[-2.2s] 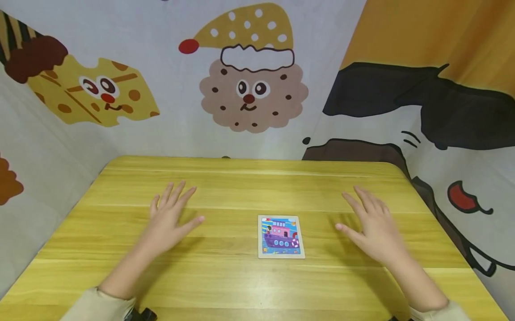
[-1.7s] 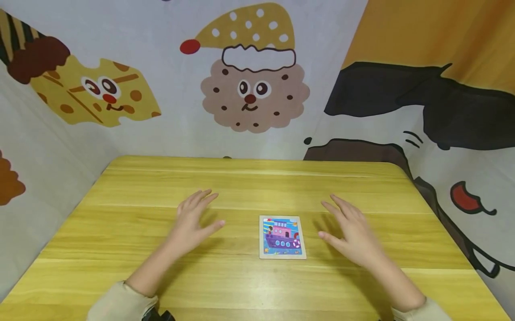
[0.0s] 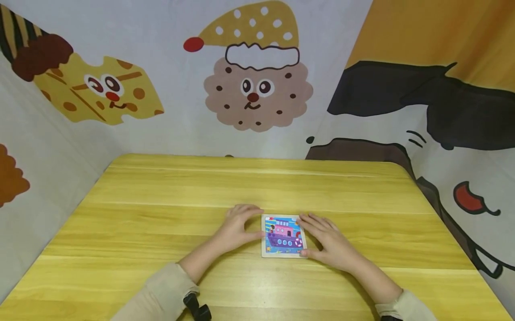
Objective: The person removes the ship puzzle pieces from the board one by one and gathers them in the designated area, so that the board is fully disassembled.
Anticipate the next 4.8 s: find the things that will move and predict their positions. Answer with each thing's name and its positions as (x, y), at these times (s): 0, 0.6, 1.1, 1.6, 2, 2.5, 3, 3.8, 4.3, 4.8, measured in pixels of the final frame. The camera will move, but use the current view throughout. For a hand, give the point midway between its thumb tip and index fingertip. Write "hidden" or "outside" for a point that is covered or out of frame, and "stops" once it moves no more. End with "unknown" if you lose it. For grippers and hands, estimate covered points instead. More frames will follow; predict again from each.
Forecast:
blue and white corner puzzle piece with red mark: (270, 223) (270, 223) (270, 223) (271, 223) (271, 223) (271, 223) (271, 223) (271, 221) (261, 215) (241, 212)
left hand: (266, 223) (270, 225) (271, 226) (272, 225) (273, 225) (272, 225) (272, 224) (270, 220) (259, 214) (240, 209)

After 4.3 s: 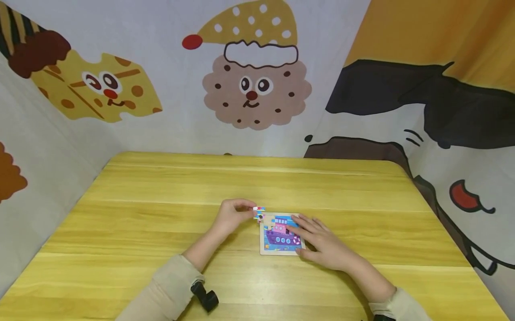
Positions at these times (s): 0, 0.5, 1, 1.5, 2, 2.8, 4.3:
blue and white corner puzzle piece with red mark: (259, 213) (240, 210) (220, 209) (204, 208) (200, 211) (201, 212) hidden
left hand: (257, 212) (238, 208) (218, 206) (202, 205) (197, 207) (198, 212) (236, 212)

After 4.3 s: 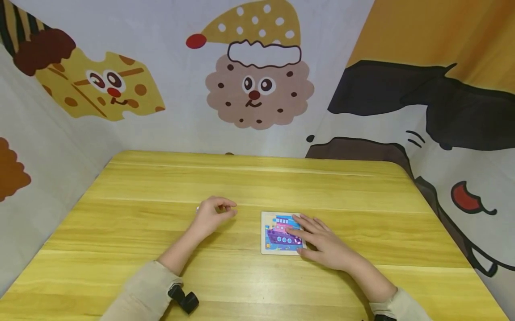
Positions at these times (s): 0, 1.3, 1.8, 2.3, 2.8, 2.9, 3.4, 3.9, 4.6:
left hand: (237, 211) (274, 219) (276, 221) (278, 222) (278, 223) (278, 223) (279, 224) (280, 221) (282, 220)

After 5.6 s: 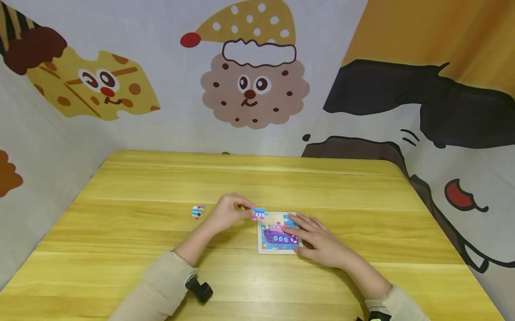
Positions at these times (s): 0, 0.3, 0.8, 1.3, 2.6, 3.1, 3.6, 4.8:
puzzle piece with pink ship cabin windows: (259, 214) (247, 213) (234, 208) (221, 206) (218, 210) stops
left hand: (256, 213) (244, 211) (231, 208) (218, 205) (216, 210) (216, 209) (216, 204) (262, 210)

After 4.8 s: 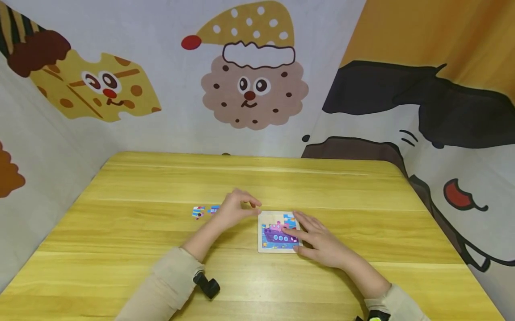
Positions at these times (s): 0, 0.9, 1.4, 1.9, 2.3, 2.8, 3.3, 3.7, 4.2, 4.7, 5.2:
blue sky corner puzzle piece: (291, 219) (291, 219) (291, 219) (291, 219) (291, 220) (290, 219) (290, 219) (290, 218) (288, 215) (281, 213) (264, 211)
left hand: (262, 210) (286, 221) (289, 225) (289, 225) (289, 225) (291, 221) (291, 220) (290, 217) (290, 212) (282, 209) (265, 206)

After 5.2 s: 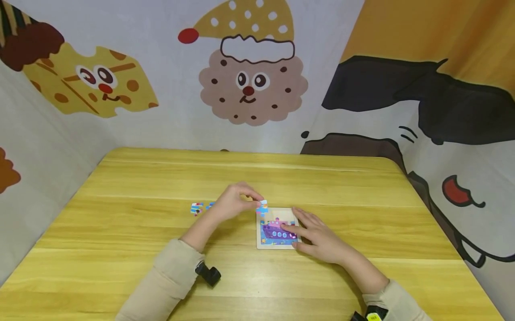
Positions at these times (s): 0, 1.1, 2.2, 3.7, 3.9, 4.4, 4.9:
blue sky corner puzzle piece: (262, 208) (235, 206) (234, 208) hidden hidden (232, 204) (232, 204)
left hand: (263, 203) (238, 202) (237, 205) (257, 212) (262, 217) (268, 225) (268, 229)

